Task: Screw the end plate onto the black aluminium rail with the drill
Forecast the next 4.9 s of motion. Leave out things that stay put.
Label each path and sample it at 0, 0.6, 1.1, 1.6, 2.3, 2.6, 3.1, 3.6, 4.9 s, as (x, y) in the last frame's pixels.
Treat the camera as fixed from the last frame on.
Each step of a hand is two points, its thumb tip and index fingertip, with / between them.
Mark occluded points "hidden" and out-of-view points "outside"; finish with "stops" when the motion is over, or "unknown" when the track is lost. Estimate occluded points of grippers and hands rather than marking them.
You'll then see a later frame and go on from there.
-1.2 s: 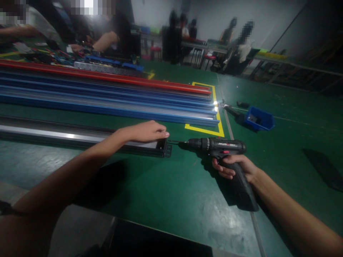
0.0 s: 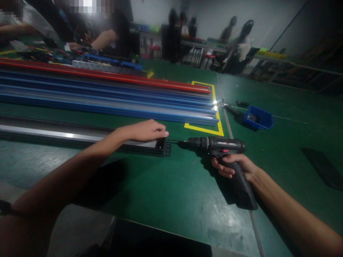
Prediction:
left hand: (168, 135)/(157, 138) (168, 135)/(157, 139) (168, 135)/(157, 139) (168, 135)/(157, 139) (168, 135)/(157, 139) (168, 135)/(157, 138) (168, 135)/(157, 139) (168, 135)/(158, 139) (176, 144)/(183, 138)

